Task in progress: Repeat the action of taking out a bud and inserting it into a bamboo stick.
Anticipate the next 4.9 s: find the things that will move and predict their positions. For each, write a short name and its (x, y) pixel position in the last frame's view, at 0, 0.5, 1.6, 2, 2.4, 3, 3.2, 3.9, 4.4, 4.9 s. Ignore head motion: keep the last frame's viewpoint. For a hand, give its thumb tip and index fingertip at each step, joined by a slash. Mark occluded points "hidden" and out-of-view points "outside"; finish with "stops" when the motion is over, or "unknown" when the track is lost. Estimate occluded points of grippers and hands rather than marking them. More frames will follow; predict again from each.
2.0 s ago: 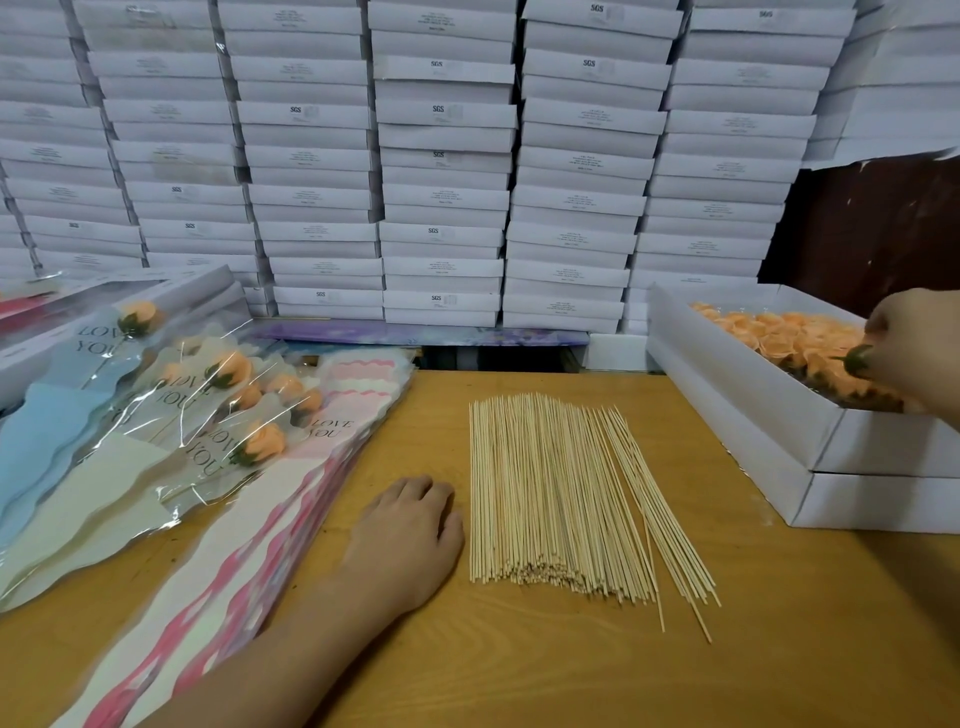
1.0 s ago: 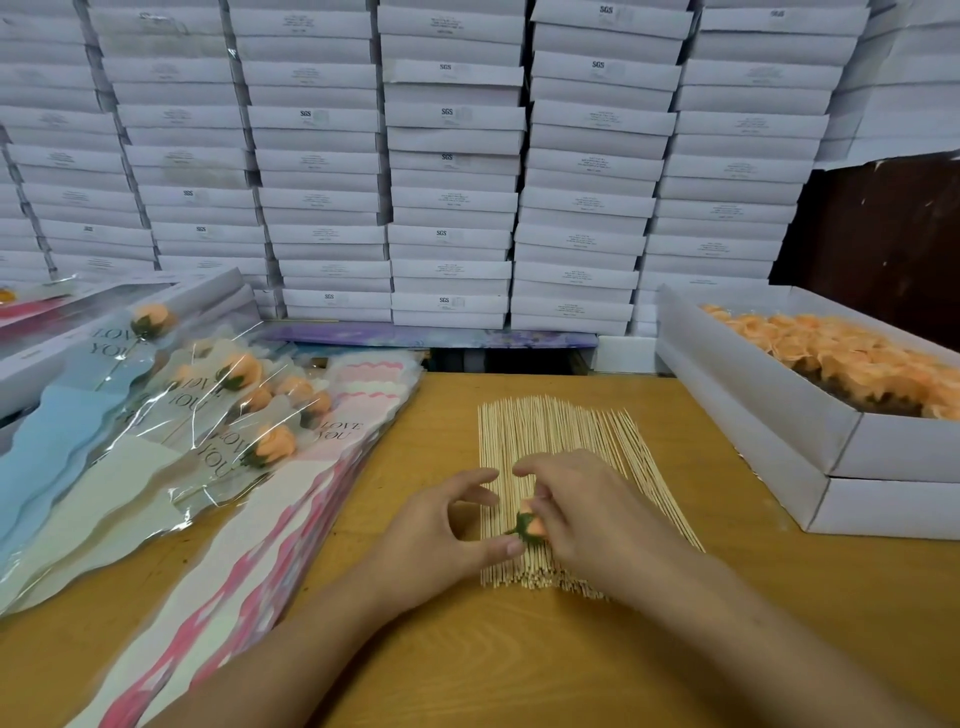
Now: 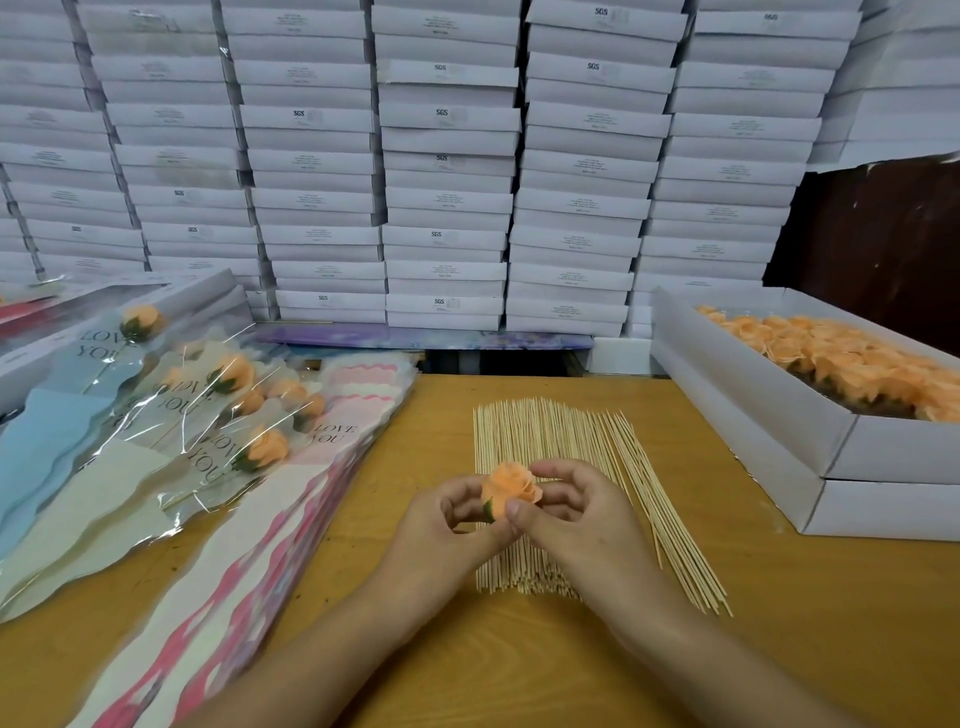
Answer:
orange rose bud: (510, 489) (482, 484) (459, 468) (458, 468) (460, 469) (450, 465) (436, 452) (417, 424) stops
thin bamboo stick: hidden hidden hidden hidden (652, 531) (665, 522) (645, 529) (603, 533) (595, 538) (594, 537)
left hand: (526, 519)/(524, 488) (513, 504)/(515, 493) (485, 485)/(489, 481) (487, 486)/(486, 480) (489, 486)/(489, 482) (474, 478)/(483, 474) (460, 469)/(471, 466) (439, 422)/(454, 428) (432, 416)/(448, 425) (434, 416)/(450, 426)
right hand: (505, 504)/(527, 464) (505, 499)/(503, 465) (652, 487)/(666, 507) (645, 496)/(668, 502) (636, 498)/(660, 501) (639, 470)/(647, 493) (619, 495)/(599, 488) (576, 527)/(563, 524) (576, 539)/(564, 539) (577, 537)/(564, 536)

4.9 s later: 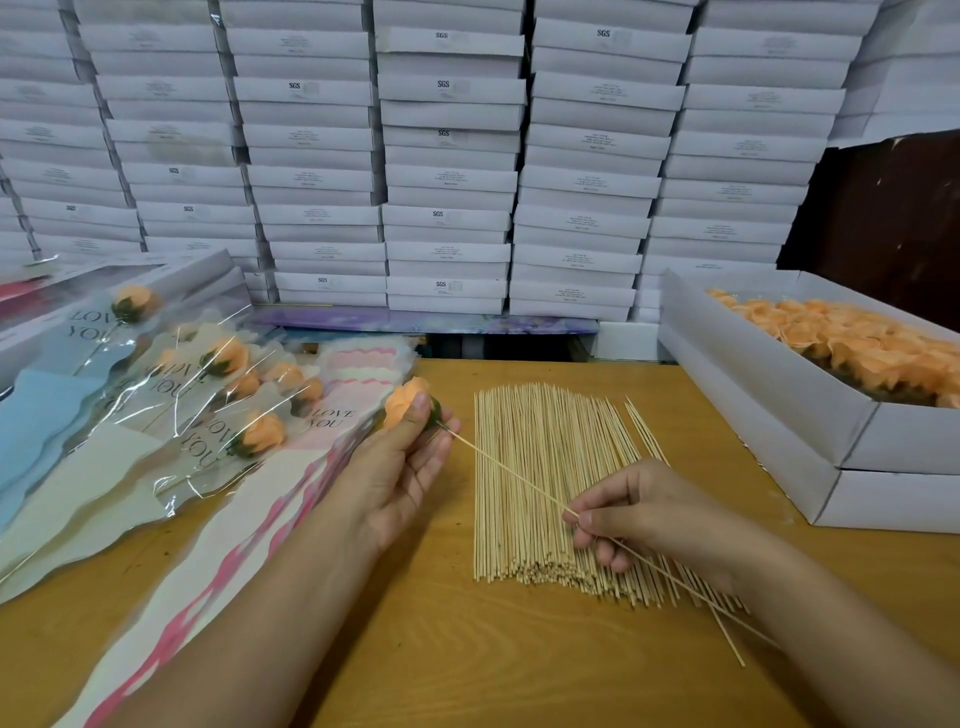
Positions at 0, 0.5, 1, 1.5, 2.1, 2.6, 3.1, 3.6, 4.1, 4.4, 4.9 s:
thin bamboo stick: (597, 527) (591, 524) (591, 522) (590, 520) (587, 519) (585, 515) (584, 514) (586, 517) (576, 500) stops
right hand: (579, 527)/(566, 525) (580, 526)/(567, 524) (579, 524)/(567, 524) (579, 524)/(567, 523) (582, 523)/(566, 524) (583, 522)/(567, 521) (583, 521)/(568, 521) (580, 521)/(565, 524) (559, 504)/(571, 507) (565, 490)/(567, 512) (571, 489)/(574, 534)

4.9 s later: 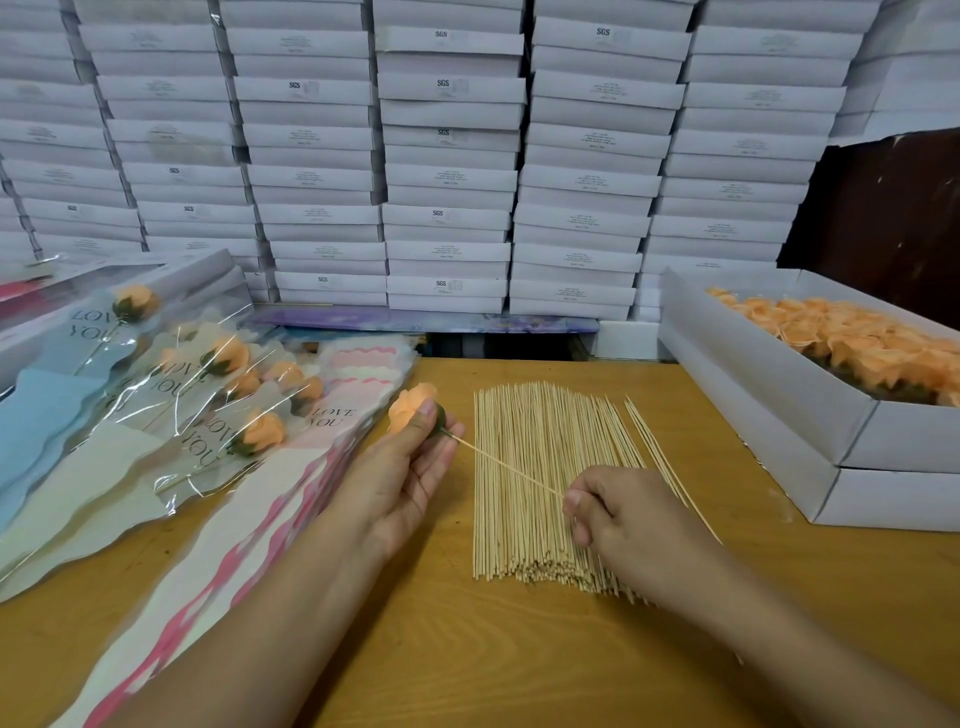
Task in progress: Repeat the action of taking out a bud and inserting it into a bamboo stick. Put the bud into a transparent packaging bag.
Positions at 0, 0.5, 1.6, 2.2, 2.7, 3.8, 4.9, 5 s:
orange rose bud: (415, 410) (417, 409) (500, 328) (501, 331) (506, 327) (519, 325) (543, 313) (548, 311)
thin bamboo stick: (571, 498) (567, 513) (602, 514) (603, 512) (607, 511) (602, 517) stops
clear and cream LOVE YOU packaging sleeve: (240, 525) (240, 525) (333, 433) (365, 438) (349, 485) (551, 609) (512, 643) (505, 644)
left hand: (436, 410)/(450, 416) (438, 410)/(456, 419) (312, 456)/(311, 464) (348, 448)/(342, 457) (334, 471)/(332, 435) (538, 475)/(528, 477) (528, 486)/(524, 479) (530, 487)/(515, 475)
right hand: (570, 488)/(573, 532) (562, 498)/(555, 530) (574, 494)/(557, 489) (577, 494)/(558, 487) (580, 491)/(558, 485) (570, 488)/(555, 481) (571, 467)/(553, 462) (575, 467)/(556, 459)

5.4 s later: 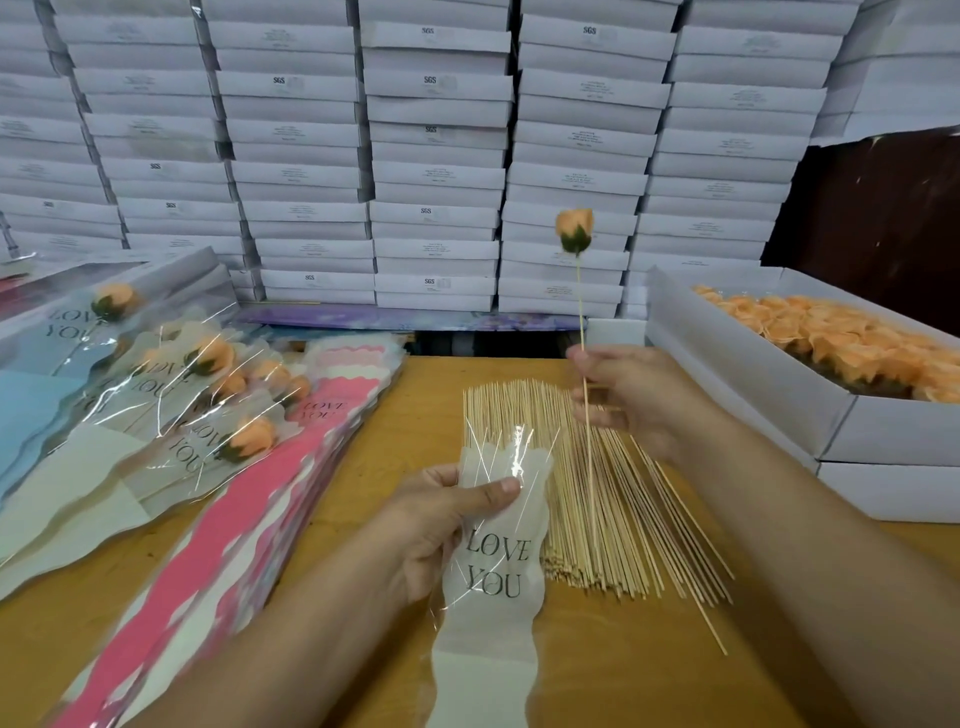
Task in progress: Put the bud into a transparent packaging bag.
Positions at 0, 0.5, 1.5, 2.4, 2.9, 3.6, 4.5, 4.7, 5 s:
orange rose bud: (574, 230) (607, 153) (611, 152) (594, 146) (584, 165) (558, 194) (609, 139) (616, 134) (605, 125)
thin bamboo stick: (586, 413) (580, 328) (585, 323) (576, 317) (572, 336) (550, 372) (573, 316) (570, 312) (556, 306)
clear and cream LOVE YOU packaging sleeve: (486, 648) (486, 652) (484, 656) (485, 652) (484, 653) (497, 660) (486, 666) stops
right hand: (570, 358)/(564, 352) (574, 279)/(574, 279) (581, 280)/(579, 277) (567, 277)/(569, 277) (563, 290)/(562, 289) (538, 318)/(537, 315) (568, 265)/(567, 269) (567, 260)/(568, 261) (553, 260)/(555, 260)

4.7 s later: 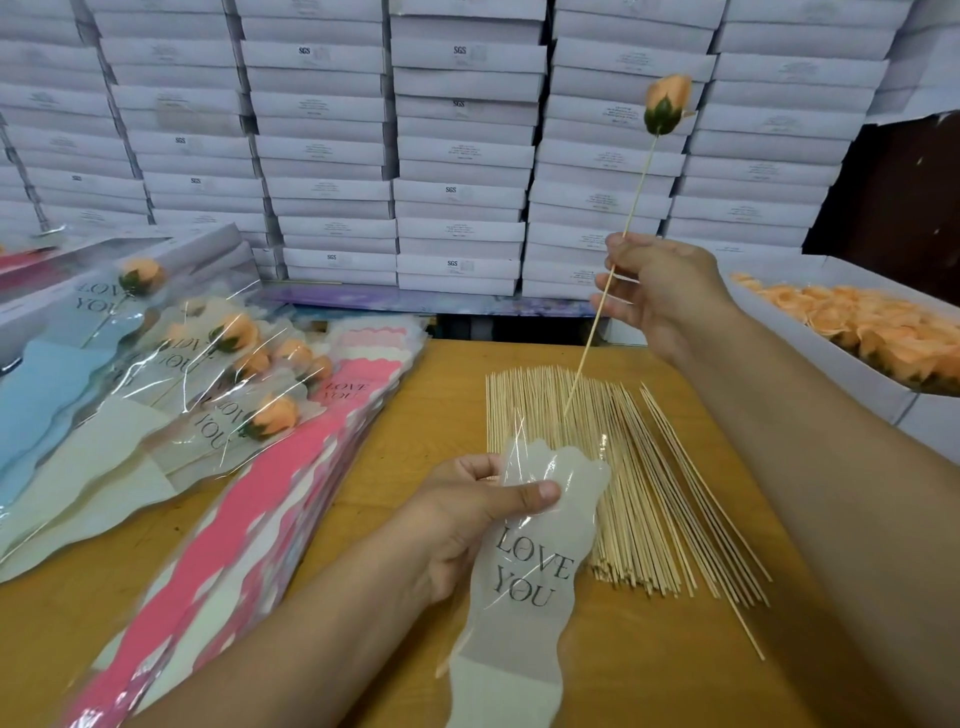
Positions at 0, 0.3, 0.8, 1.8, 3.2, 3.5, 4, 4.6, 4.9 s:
orange rose bud: (666, 104) (654, 94) (652, 99) (543, 179) (551, 286) (538, 318) (552, 338) (545, 373) (541, 396)
thin bamboo stick: (605, 297) (590, 290) (581, 296) (528, 374) (518, 481) (522, 505) (527, 520) (525, 552) (522, 575)
left hand: (561, 509)/(538, 480) (562, 510)/(541, 479) (566, 518)/(548, 489) (561, 502)/(542, 482) (539, 465)/(544, 478) (537, 462)/(538, 468) (547, 476)/(537, 477) stops
right hand: (605, 241)/(605, 243) (590, 241)/(592, 241) (585, 245)/(591, 244) (516, 323)/(519, 321) (529, 364)/(528, 373) (520, 395)/(523, 402) (532, 374)/(533, 385) (539, 336)/(547, 327) (538, 377)/(531, 370)

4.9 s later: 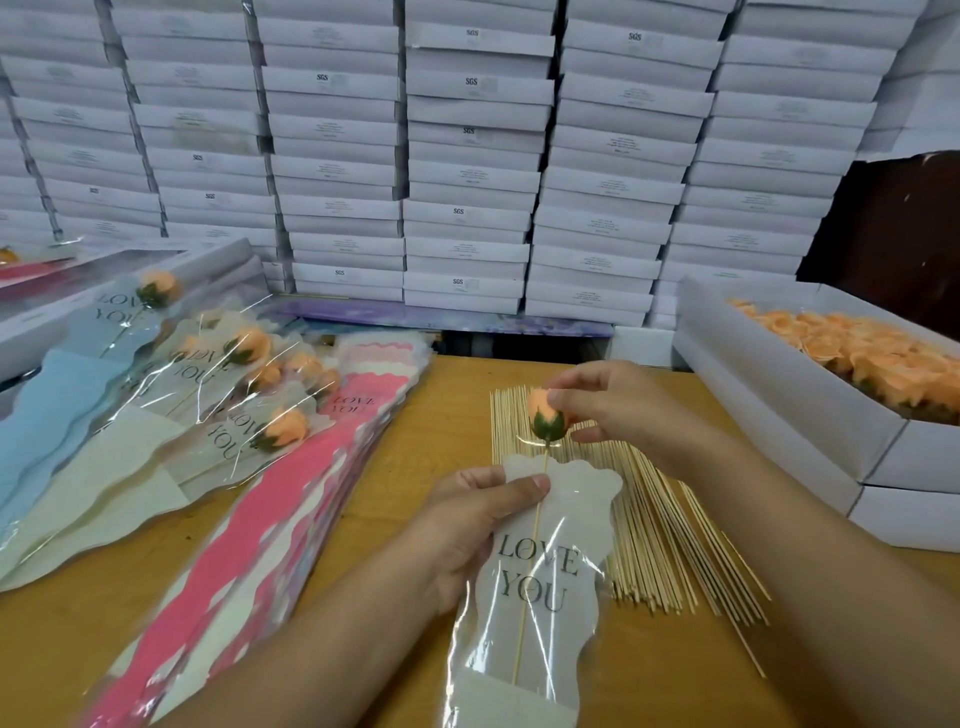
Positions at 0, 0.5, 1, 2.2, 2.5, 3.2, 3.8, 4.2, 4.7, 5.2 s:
orange rose bud: (547, 414) (536, 436) (512, 440) (503, 501) (502, 504) (505, 511) (501, 482) (584, 413) (586, 384) (592, 378)
thin bamboo stick: (528, 590) (516, 611) (497, 616) (473, 673) (472, 671) (490, 676) (528, 633) (574, 560) (567, 529) (576, 524)
clear and cream LOVE YOU packaging sleeve: (518, 675) (509, 670) (494, 669) (474, 666) (473, 664) (484, 651) (519, 625) (567, 560) (557, 536) (566, 532)
left hand: (551, 492)/(546, 488) (541, 496)/(542, 487) (525, 466)/(525, 470) (510, 461)/(494, 447) (508, 455)/(493, 448) (493, 433)/(491, 429) (468, 410)/(479, 411) (562, 480)/(572, 485) (576, 532)/(579, 521) (572, 558)/(579, 539)
right hand: (545, 395)/(539, 389) (535, 415)/(526, 410) (515, 425)/(506, 417) (506, 412)/(489, 432) (506, 409)/(490, 417) (537, 426)/(549, 412) (498, 561)/(486, 552) (563, 466)/(553, 455) (571, 461)/(561, 453) (572, 467)/(565, 455)

